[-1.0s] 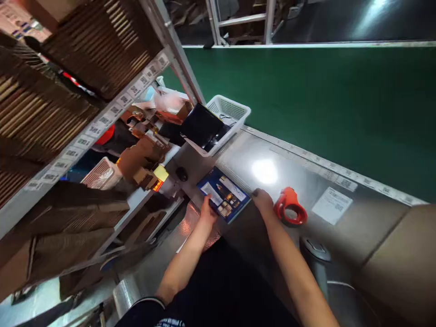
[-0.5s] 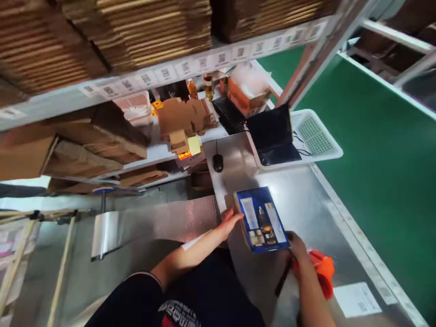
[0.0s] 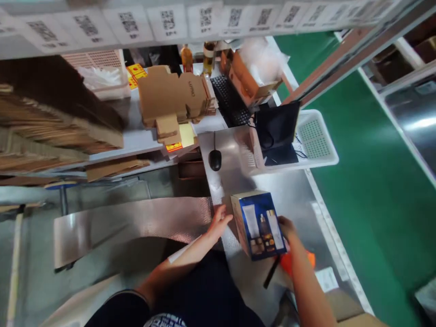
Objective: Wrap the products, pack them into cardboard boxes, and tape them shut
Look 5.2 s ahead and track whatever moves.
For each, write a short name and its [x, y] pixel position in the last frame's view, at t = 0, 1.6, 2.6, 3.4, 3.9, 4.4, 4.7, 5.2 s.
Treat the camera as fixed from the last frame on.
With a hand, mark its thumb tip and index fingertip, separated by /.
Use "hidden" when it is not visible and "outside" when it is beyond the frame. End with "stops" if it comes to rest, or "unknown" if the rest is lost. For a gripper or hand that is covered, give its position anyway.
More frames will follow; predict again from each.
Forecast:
blue product box: [258, 225] [265, 229] [273, 223] [254, 229] [256, 228] [254, 226] [253, 226] [256, 229]
bubble wrap sheet: [181, 221] [182, 218] hidden [178, 223] [174, 223] [165, 222] [163, 224] [165, 220]
left hand: [231, 215]/[227, 205] [259, 234]/[250, 225] unknown
right hand: [273, 221]/[273, 224] [270, 223]/[263, 221] [276, 225]/[278, 219] [249, 242]/[255, 226] [261, 241]/[278, 220] [264, 231]/[268, 217] [266, 232]/[267, 218] [282, 245]/[286, 235]

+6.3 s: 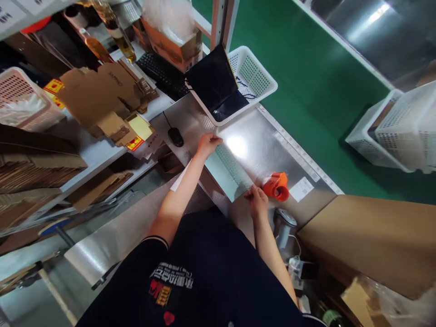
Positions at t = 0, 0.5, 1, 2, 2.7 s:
blue product box: [226, 173] [225, 173] [226, 173] [216, 183] [229, 165]
bubble wrap sheet: [143, 213] [142, 216] [143, 216] [162, 203] [162, 195]
left hand: [222, 141]/[220, 141] [216, 144]/[214, 146] [213, 146]/[206, 141] [215, 202]/[221, 193] [218, 192]/[224, 181]
right hand: [253, 184]/[251, 194] [249, 186]/[249, 195] [246, 186]/[256, 178] [218, 182]/[225, 160] [219, 171]/[242, 149]

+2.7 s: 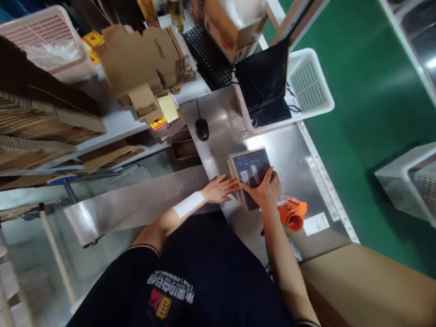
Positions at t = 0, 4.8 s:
bubble wrap sheet: [174, 186] [175, 196]
left hand: [230, 200]/[239, 191] [238, 172]/[235, 170]
right hand: [240, 181]/[272, 165] [253, 184]/[275, 163]

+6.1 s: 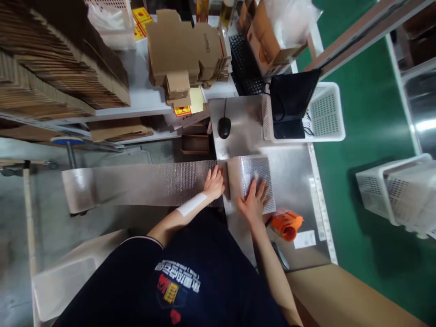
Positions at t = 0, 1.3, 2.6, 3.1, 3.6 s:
blue product box: [251, 183] [273, 182] [242, 183] [255, 180] [265, 177]
bubble wrap sheet: [178, 182] [189, 181] [180, 179] [186, 176] [191, 173]
black utility knife: [268, 221] [268, 221] [268, 221] [268, 221] [274, 228]
left hand: [224, 184]/[225, 171] [260, 184]/[256, 174] unknown
right hand: [239, 196]/[256, 179] [284, 179]/[294, 171] [231, 192]/[229, 177] [262, 194]/[265, 191] [263, 226]/[264, 226]

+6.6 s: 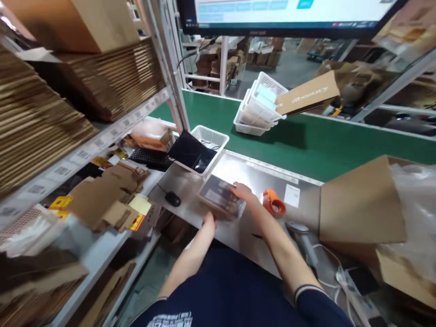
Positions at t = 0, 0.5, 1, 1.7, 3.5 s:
orange tape dispenser: [274, 203] [274, 203] [274, 203] [269, 194] [219, 195]
right hand: [229, 187]/[233, 186] [228, 190]/[231, 189] [226, 207]/[224, 210] [260, 192]/[258, 194] [221, 192]/[220, 203]

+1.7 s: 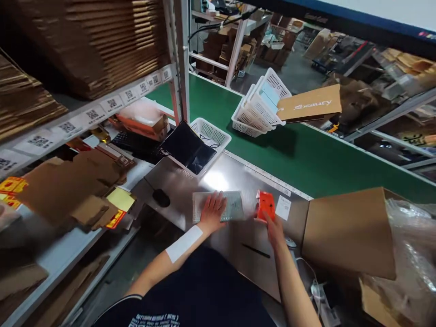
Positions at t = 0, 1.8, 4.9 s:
orange tape dispenser: [264, 206] [217, 209] [364, 297]
left hand: [224, 220]/[226, 199] [201, 225]/[201, 193] [252, 234]/[253, 242]
right hand: [258, 207]/[255, 207] [222, 208]/[218, 217] [242, 199]/[242, 177]

